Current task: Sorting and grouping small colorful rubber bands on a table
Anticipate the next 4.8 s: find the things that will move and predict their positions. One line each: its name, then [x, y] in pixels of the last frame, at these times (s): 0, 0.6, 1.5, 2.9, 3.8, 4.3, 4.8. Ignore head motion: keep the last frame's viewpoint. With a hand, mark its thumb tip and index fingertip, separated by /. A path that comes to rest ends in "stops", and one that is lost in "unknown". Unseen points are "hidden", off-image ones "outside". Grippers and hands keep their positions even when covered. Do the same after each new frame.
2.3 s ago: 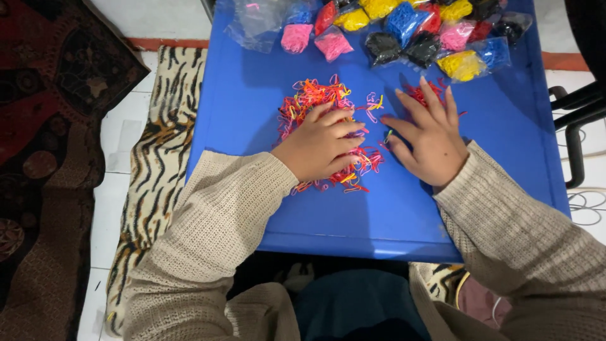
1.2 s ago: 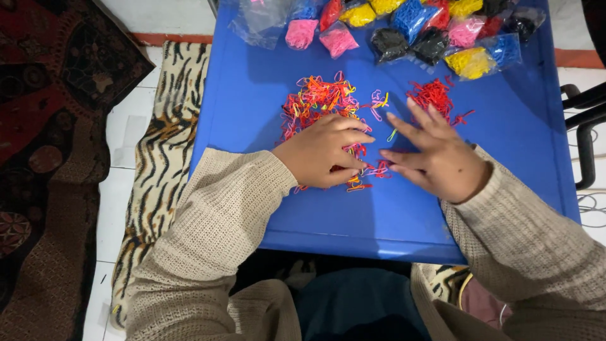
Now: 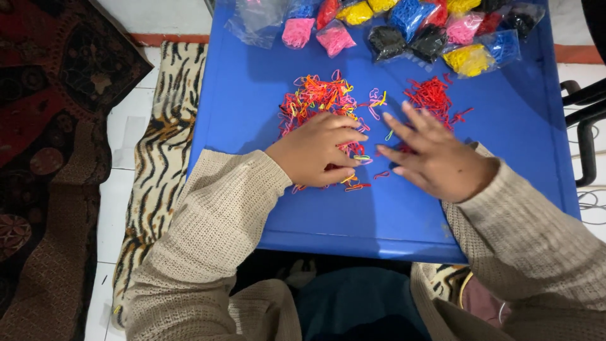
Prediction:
pile of mixed-color rubber bands: [320, 116] [320, 116] [320, 116] [320, 116] [320, 116] [320, 116] [325, 131]
left hand: [356, 173]/[355, 170] [352, 168]/[345, 165] [353, 167]/[348, 161] [364, 172]/[376, 143] [368, 180]/[383, 145] [354, 213]/[392, 145] [358, 161]/[370, 115]
right hand: [397, 171]/[378, 152] [393, 208]/[389, 149] [387, 182]/[391, 145] [396, 179]/[388, 153] [418, 156]/[423, 105] [449, 146]/[474, 63] [479, 105]/[484, 107]

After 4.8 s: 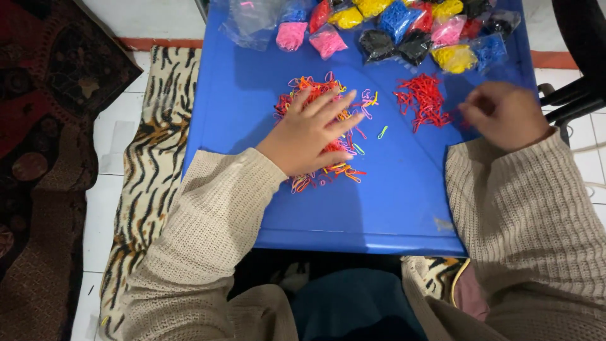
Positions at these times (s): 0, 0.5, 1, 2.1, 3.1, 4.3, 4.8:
pile of mixed-color rubber bands: [320, 131] [322, 133] [322, 134] [321, 131] [320, 143] [336, 155] [339, 155]
left hand: [352, 159]/[362, 115] [339, 171]/[345, 110] [339, 153]/[341, 106] [314, 111]/[315, 81] [334, 112]/[342, 81] [344, 151]/[352, 140] [349, 150]/[364, 112]
right hand: [463, 105]/[468, 108] [443, 100]/[440, 94] [434, 101]/[435, 101] [387, 136]/[380, 119] [348, 144]/[337, 122] [365, 141]/[358, 131] [355, 156]/[357, 135]

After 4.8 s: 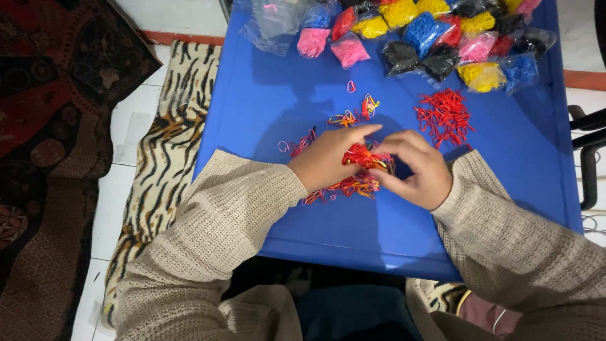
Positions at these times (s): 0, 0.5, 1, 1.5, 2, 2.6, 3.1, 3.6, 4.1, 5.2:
small clump of red rubber bands: hidden hidden hidden hidden hidden [371, 148] [377, 151] stops
left hand: [363, 164]/[381, 127] [364, 168]/[383, 117] [359, 164]/[381, 116] [359, 162]/[381, 116] [367, 164]/[395, 115] [380, 156]/[387, 137] [374, 146]/[379, 141] [374, 154]/[373, 150] [378, 156]/[385, 155] [386, 166]/[387, 143]
right hand: [368, 172]/[373, 151] [373, 155]/[371, 148] [381, 153]/[382, 140] [386, 150]/[381, 140] [368, 168]/[366, 151] [378, 154]/[381, 145] [382, 153]/[380, 141] [375, 166]/[372, 142] [381, 158]/[377, 144] [384, 155]/[381, 148]

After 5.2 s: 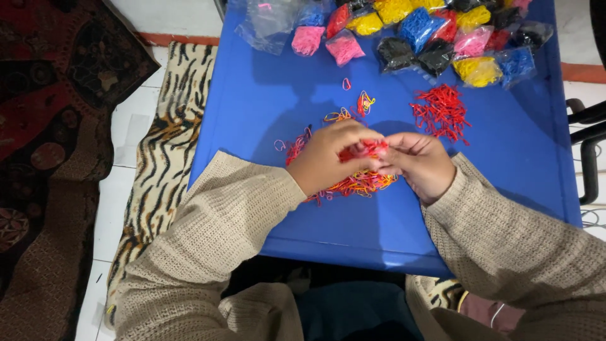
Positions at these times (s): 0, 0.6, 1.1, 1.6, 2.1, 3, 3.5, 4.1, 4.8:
small clump of red rubber bands: [374, 149] [373, 147] [375, 150] [377, 147] [377, 146] [373, 146] [373, 149] [374, 145] [446, 104]
left hand: [380, 163]/[381, 140] [369, 139]/[371, 139] [370, 146]/[374, 141] [368, 140]/[371, 136] [365, 138]/[370, 132] [364, 137]/[370, 134] [372, 151]/[374, 145] [364, 134]/[365, 133] [358, 130]/[358, 131]
right hand: [380, 152]/[377, 144] [378, 154]/[371, 143] [386, 144]/[376, 141] [390, 138]/[378, 138] [391, 151]/[375, 136] [383, 149]/[376, 141] [382, 149]/[375, 139] [390, 144]/[383, 133] [472, 91]/[463, 77]

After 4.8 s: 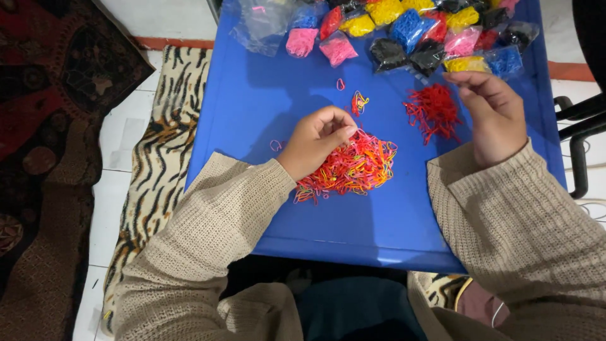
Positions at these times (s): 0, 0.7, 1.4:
left hand: [353, 129]/[353, 130] [367, 147]/[368, 143] [367, 157]/[362, 140]
right hand: [463, 89]/[454, 76] [380, 148]/[384, 140] [377, 155]/[374, 146]

